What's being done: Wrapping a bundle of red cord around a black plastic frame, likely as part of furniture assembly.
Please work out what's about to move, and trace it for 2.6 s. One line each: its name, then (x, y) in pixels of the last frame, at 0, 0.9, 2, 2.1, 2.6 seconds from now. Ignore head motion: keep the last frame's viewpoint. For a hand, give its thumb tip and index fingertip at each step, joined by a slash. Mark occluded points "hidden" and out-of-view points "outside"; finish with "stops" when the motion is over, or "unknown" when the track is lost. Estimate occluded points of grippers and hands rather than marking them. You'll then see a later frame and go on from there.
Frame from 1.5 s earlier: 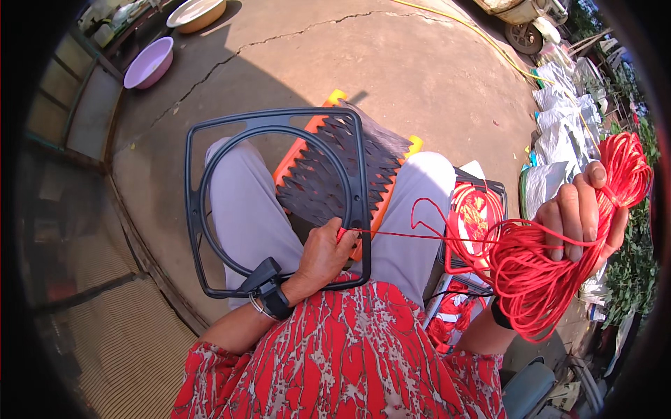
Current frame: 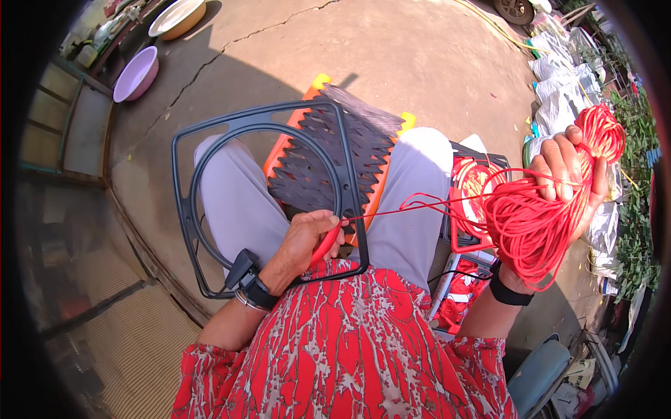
black plastic frame: (270, 196) (266, 196) (274, 194) (274, 194) (282, 187)
bundle of red cord: (554, 199) (488, 121) (324, 151) (325, 151) (333, 149)
left hand: (334, 215)/(343, 225) (332, 207)/(340, 224) (347, 213)/(355, 234) (347, 213)/(355, 234) (354, 210)/(358, 230)
right hand: (606, 154)/(580, 128) (488, 115)/(477, 79) (316, 204)/(317, 201) (317, 202)/(317, 200) (323, 196)/(311, 194)

